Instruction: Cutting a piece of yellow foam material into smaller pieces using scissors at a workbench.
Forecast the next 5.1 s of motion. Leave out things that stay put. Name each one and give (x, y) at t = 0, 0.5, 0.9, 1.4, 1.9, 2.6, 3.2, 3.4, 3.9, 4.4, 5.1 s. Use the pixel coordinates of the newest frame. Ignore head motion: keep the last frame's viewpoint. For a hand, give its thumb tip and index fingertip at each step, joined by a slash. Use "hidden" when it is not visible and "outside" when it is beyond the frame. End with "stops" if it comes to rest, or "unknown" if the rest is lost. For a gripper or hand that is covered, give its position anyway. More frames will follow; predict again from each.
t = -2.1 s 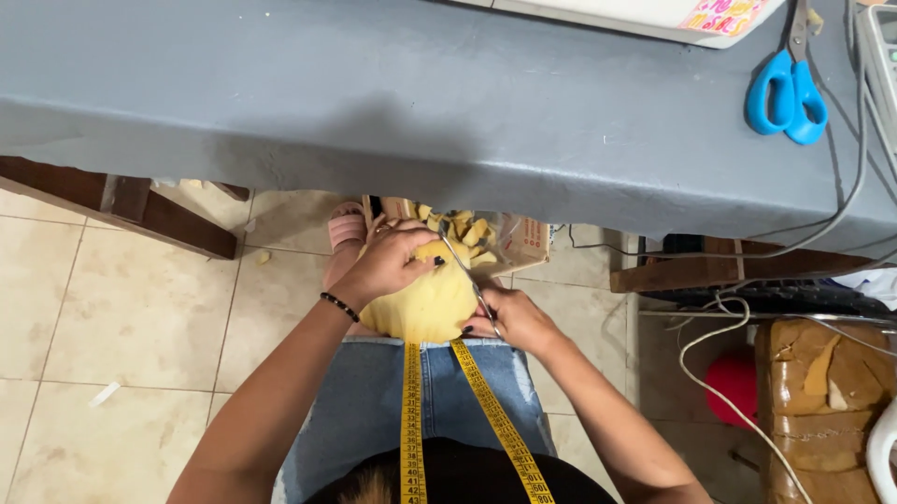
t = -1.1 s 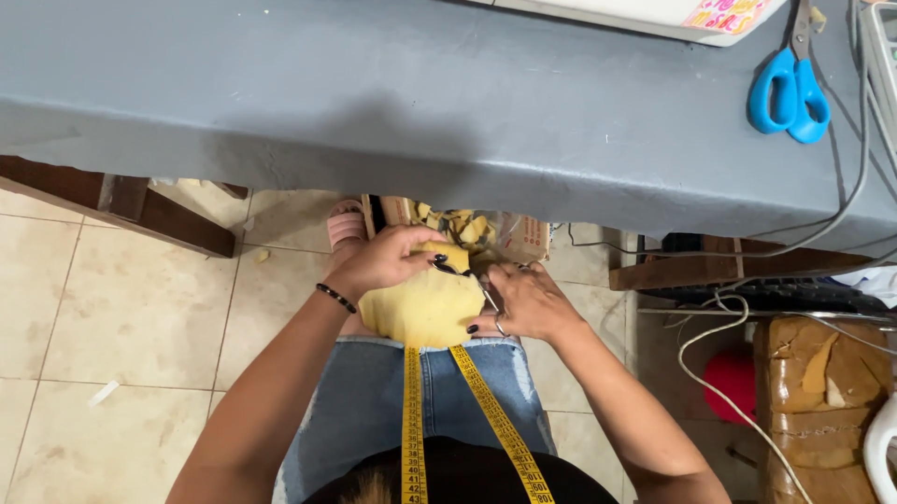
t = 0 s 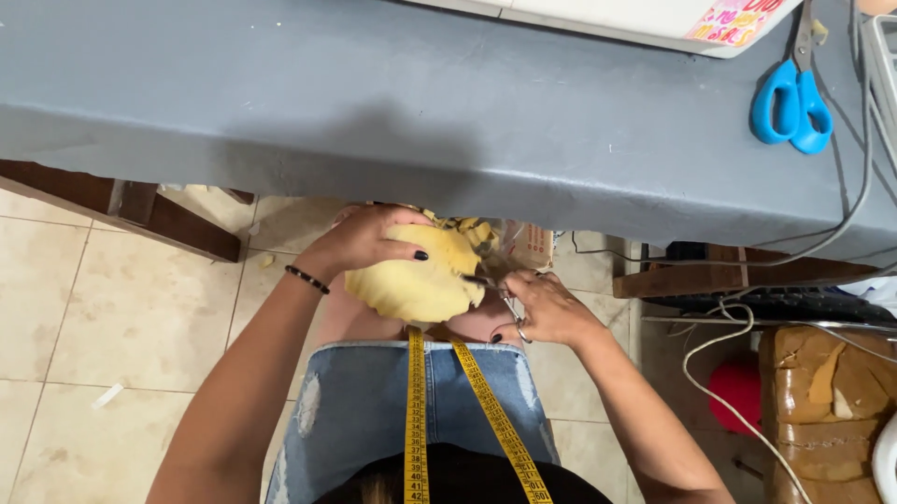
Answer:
yellow foam piece: (419, 276) (431, 275) (425, 283) (426, 277) (420, 282) (431, 275) (420, 281) (421, 278) (429, 295) (423, 286) (431, 281)
silver metal scissors: (502, 294) (489, 272) (488, 288) (487, 278) (518, 280) (511, 278) (482, 299) (486, 312) (493, 318) (496, 295) (487, 297)
left hand: (429, 254)/(430, 220) (431, 247)/(427, 215) (437, 256)/(440, 233) (438, 251)/(432, 225) (396, 286)/(372, 247) (424, 278)/(404, 244) (425, 288)/(401, 252) (415, 285)/(388, 251) (428, 313)/(409, 277) (420, 293)/(401, 264) (429, 278)/(413, 244)
right hand: (491, 342)/(508, 302) (474, 313)/(494, 307) (471, 331)/(495, 296) (471, 314)/(491, 312) (500, 309)/(503, 295) (477, 291)/(484, 288) (457, 331)/(466, 331) (464, 333)/(474, 341) (460, 335)/(474, 316) (482, 335)/(489, 331) (466, 334)/(483, 339)

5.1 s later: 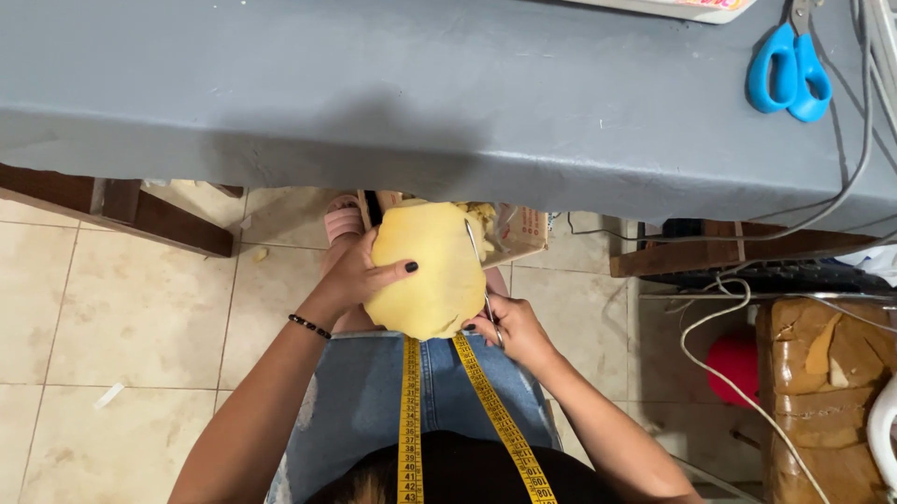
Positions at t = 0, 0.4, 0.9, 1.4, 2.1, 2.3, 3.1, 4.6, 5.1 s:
yellow foam piece: (426, 270) (435, 283) (428, 277) (432, 285) (416, 282) (418, 288) (408, 267) (427, 278) (422, 275)
silver metal scissors: (484, 284) (491, 271) (488, 268) (488, 273) (490, 273) (482, 273) (492, 271) stops
left hand: (423, 267)/(407, 233) (435, 287)/(420, 250) (427, 267)/(412, 241) (430, 279)/(418, 251) (419, 253)/(414, 242) (421, 258)/(415, 253) (412, 240)/(413, 216) (438, 251)/(445, 236) (433, 242)/(438, 225)
right hand: (464, 322)/(481, 326) (481, 302)/(474, 306) (478, 302)/(484, 312) (468, 314)/(474, 300) (482, 318)/(500, 287) (475, 311)/(495, 296) (490, 309)/(498, 306) (456, 319)/(480, 292) (485, 303)/(502, 299)

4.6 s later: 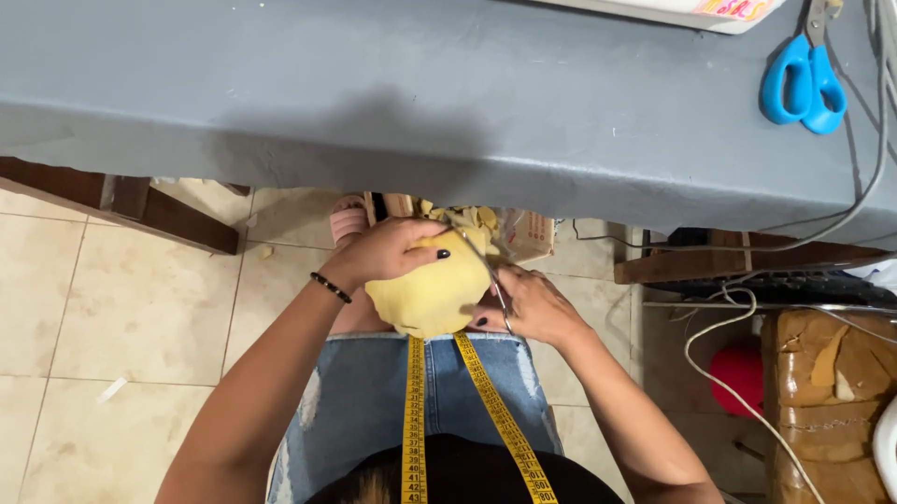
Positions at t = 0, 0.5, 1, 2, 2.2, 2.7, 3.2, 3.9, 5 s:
yellow foam piece: (429, 283) (424, 279) (425, 298) (427, 290) (435, 286) (432, 258) (431, 247) (432, 253) (425, 252)
silver metal scissors: (492, 276) (495, 271) (490, 278) (508, 275) (503, 261) (498, 254) (482, 275) (487, 279) (502, 273)
left hand: (440, 256)/(447, 240) (435, 246)/(440, 229) (449, 261)/(450, 248) (447, 272)/(456, 246) (457, 267)/(469, 231) (438, 291)/(440, 246) (444, 280)/(446, 239) (437, 287)/(445, 245) (430, 288)/(442, 251)
right hand: (458, 324)/(481, 297) (487, 308)/(503, 304) (475, 323)/(499, 296) (483, 307)/(484, 277) (468, 283)/(481, 278) (464, 265)/(467, 263) (470, 302)/(472, 309) (479, 316)/(486, 322) (493, 311)/(503, 303)

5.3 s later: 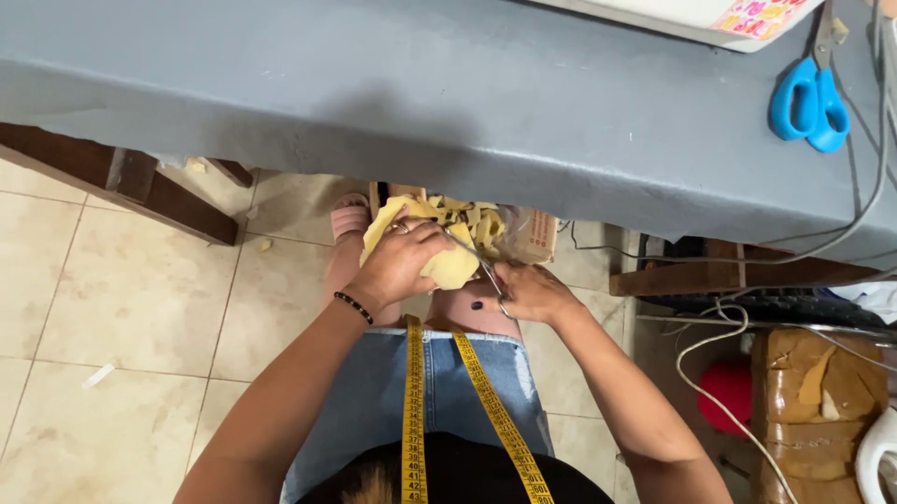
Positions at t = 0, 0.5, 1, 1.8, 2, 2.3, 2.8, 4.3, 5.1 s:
silver metal scissors: (488, 269) (487, 271) (494, 278) (483, 274) (503, 277) (495, 282) (490, 270) (509, 289) (488, 273)
left hand: (434, 278)/(445, 246) (433, 280)/(443, 248) (430, 286)/(437, 245) (429, 282)/(439, 245) (438, 284)/(445, 240) (452, 275)/(451, 231) (447, 273)/(447, 230) (462, 273)/(460, 221) (463, 268)/(456, 222)
right hand: (482, 310)/(495, 289) (481, 303)/(498, 299) (495, 318)/(493, 311) (476, 310)/(482, 317) (492, 305)/(494, 307) (484, 316)/(495, 309) (477, 304)/(487, 310) (489, 320)/(500, 311) (472, 303)/(481, 310)

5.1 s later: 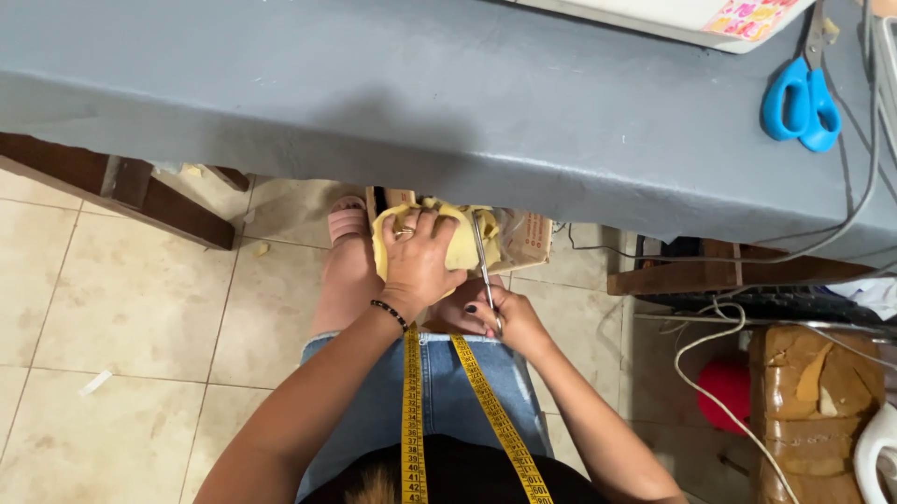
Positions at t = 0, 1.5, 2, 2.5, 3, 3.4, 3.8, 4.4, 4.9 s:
yellow foam piece: (433, 245) (428, 272) (428, 272) (423, 274) (424, 272) (426, 267) (423, 263) (420, 253) (418, 250)
silver metal scissors: (485, 274) (490, 285) (488, 291) (482, 281) (491, 277) (493, 308) (483, 281) (494, 305) (477, 285)
left hand: (460, 270)/(451, 225) (419, 265)/(410, 225) (418, 266)/(403, 232) (424, 262)/(409, 241) (413, 252)/(400, 238) (414, 257)/(399, 236) (411, 253)/(394, 230) (402, 248)/(380, 224) (404, 247)/(385, 224)
right hand: (469, 305)/(479, 312) (472, 324)/(489, 315) (466, 326)/(479, 320) (462, 318)/(478, 321) (479, 313)/(486, 313) (477, 340)/(484, 323) (471, 316)/(481, 318) (479, 342)/(491, 323) (458, 316)/(474, 317)

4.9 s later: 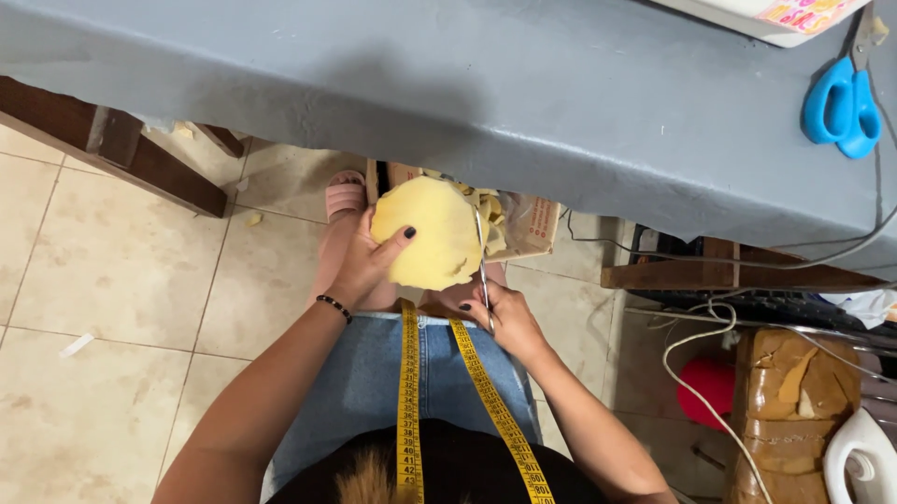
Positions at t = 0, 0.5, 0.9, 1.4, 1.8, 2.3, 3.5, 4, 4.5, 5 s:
yellow foam piece: (428, 232) (425, 232) (422, 228) (425, 226) (432, 232) (430, 235) (449, 244) (447, 243) (440, 236) (453, 229)
silver metal scissors: (484, 273) (497, 263) (482, 284) (482, 267) (493, 277) (498, 280) (507, 270) (500, 274) (497, 260) (517, 253)
left hand: (414, 229)/(395, 202) (405, 224)/(386, 202) (404, 225)/(379, 201) (406, 229)/(385, 201) (425, 251)/(401, 204) (431, 261)/(400, 222) (444, 267)/(421, 226) (443, 262)/(423, 224) (435, 248)/(410, 219) (437, 261)/(420, 219)
right hand: (462, 303)/(478, 305) (481, 298)/(487, 300) (463, 315)/(468, 300) (461, 295)/(469, 302) (473, 291)/(479, 297) (473, 319)/(491, 295) (477, 302)/(497, 280) (475, 296)/(497, 299) (483, 297)/(495, 301) (511, 261)/(489, 285)

